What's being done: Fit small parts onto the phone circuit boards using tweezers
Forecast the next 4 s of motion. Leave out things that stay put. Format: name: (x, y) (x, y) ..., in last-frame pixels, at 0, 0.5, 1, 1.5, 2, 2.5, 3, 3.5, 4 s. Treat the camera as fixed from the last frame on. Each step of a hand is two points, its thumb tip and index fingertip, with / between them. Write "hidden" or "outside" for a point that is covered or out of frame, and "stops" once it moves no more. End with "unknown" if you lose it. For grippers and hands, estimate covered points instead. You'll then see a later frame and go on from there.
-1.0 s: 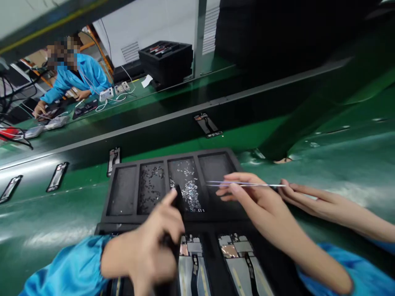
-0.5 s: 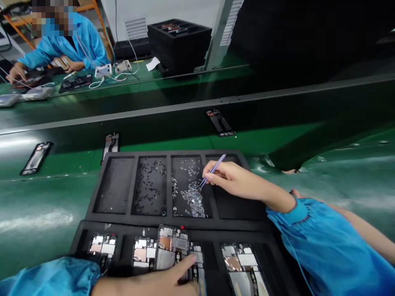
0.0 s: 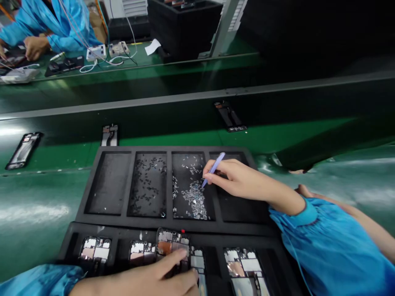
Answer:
purple tweezers: (213, 170) (215, 215) (182, 218) (186, 220) (188, 235) (199, 203) (179, 201) (177, 207) (196, 213)
open phone assembly with circuit board: (173, 261) (176, 275) (180, 276) (180, 275) (179, 273) (178, 271) (177, 268) (177, 268) (169, 272)
left hand: (180, 289)/(194, 294) outside outside outside outside outside outside/(203, 292) outside/(199, 288) (171, 288)/(175, 270)
right hand: (204, 174)/(206, 180) (186, 224)/(203, 240) (166, 220)/(173, 230) (170, 221)/(175, 234) (164, 232)/(170, 236) (183, 202)/(180, 201) (165, 203)/(167, 206) (164, 206)/(164, 212) (177, 211)/(175, 220)

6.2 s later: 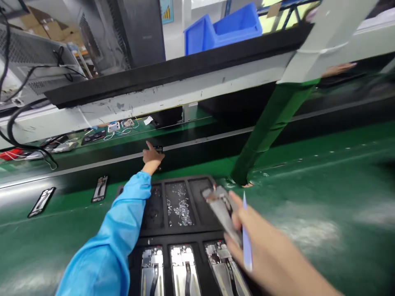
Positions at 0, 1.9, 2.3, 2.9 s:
purple tweezers: (246, 232) (195, 210) (187, 204) (173, 214)
open phone assembly with circuit board: (158, 155) (216, 162) stops
open phone assembly with circuit board: (225, 214) hidden (185, 265) (178, 260)
right hand: (225, 213)/(235, 212) (189, 206)/(186, 206) (182, 202)/(178, 201) (162, 214)/(172, 228)

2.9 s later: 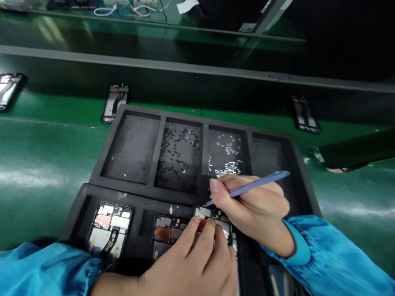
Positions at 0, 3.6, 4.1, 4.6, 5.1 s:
purple tweezers: (248, 187) (194, 201) (206, 187) (245, 168) (249, 195)
right hand: (209, 178)/(232, 211) (193, 208)/(175, 190) (193, 191)/(178, 179) (219, 172)/(211, 178) (226, 193)/(215, 202)

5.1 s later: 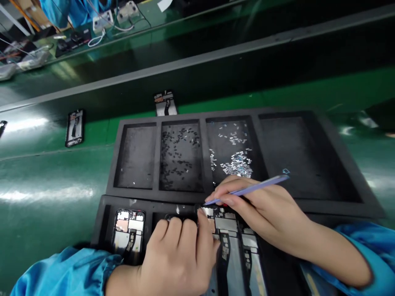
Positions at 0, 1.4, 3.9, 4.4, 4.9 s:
purple tweezers: (247, 190) (277, 172) (296, 159) (287, 159) (278, 160)
open phone assembly with circuit board: (223, 251) (225, 252) hidden (176, 9) (183, 49)
open phone assembly with circuit board: (75, 127) (75, 127) (75, 127) (75, 127) (103, 114)
left hand: (214, 239)/(204, 212) (212, 238)/(203, 209) (203, 224)/(175, 177) (165, 97)/(155, 91) (115, 119)/(103, 117)
right hand: (222, 191)/(214, 200) (246, 175)/(238, 178) (294, 151)/(285, 153) unknown

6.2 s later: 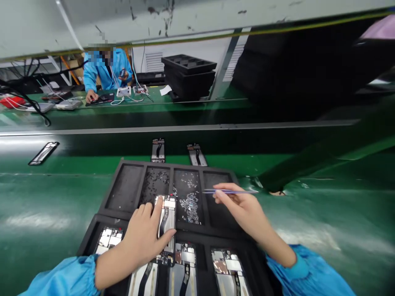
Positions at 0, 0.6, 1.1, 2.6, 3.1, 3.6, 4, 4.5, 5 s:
purple tweezers: (230, 192) (215, 187) (214, 183) (231, 189) (248, 193) (274, 198) (220, 186) (167, 184) (166, 185)
open phone assembly with circuit board: (164, 229) (166, 229) (170, 231) hidden hidden (180, 231) (166, 234) (167, 229) (168, 230)
left hand: (171, 229)/(161, 199) (179, 265)/(180, 221) (177, 266)/(183, 239) (229, 142)/(224, 136) unknown
right hand: (218, 191)/(217, 189) (202, 184)/(207, 193) (200, 184)/(204, 192) (230, 184)/(224, 189) unknown

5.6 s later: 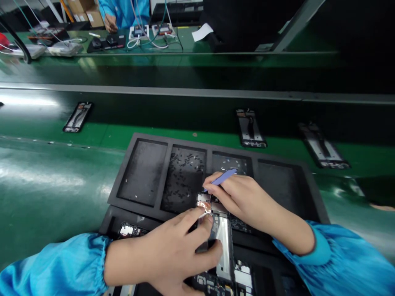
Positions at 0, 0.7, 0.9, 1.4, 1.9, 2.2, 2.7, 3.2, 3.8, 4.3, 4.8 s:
purple tweezers: (220, 180) (231, 165) (214, 169) (210, 177) (252, 194) (250, 198) (255, 195) (273, 181) (277, 174) (264, 171) (276, 176)
open phone assembly with circuit board: (215, 243) (218, 245) (218, 240) (218, 240) (219, 252) (217, 252) (218, 251) (221, 256) (211, 252) (201, 247) (212, 257)
left hand: (206, 294)/(219, 243) (204, 288)/(222, 255) (206, 283)/(222, 255) (203, 282)/(221, 257) (210, 240)/(206, 207) (204, 236)/(205, 207) (204, 234)/(205, 205) (205, 234)/(203, 203) (197, 227)/(197, 201) (194, 227)/(192, 205) (233, 262)/(202, 218)
right hand: (208, 185)/(204, 188) (213, 167)/(207, 168) (200, 172)/(199, 182) (196, 178)/(192, 184) (237, 195)/(229, 205) (237, 197)/(230, 205) (242, 194)/(231, 200) (271, 176)/(241, 181) (269, 163)/(261, 176) (258, 164)/(250, 172) (260, 171)/(263, 177)

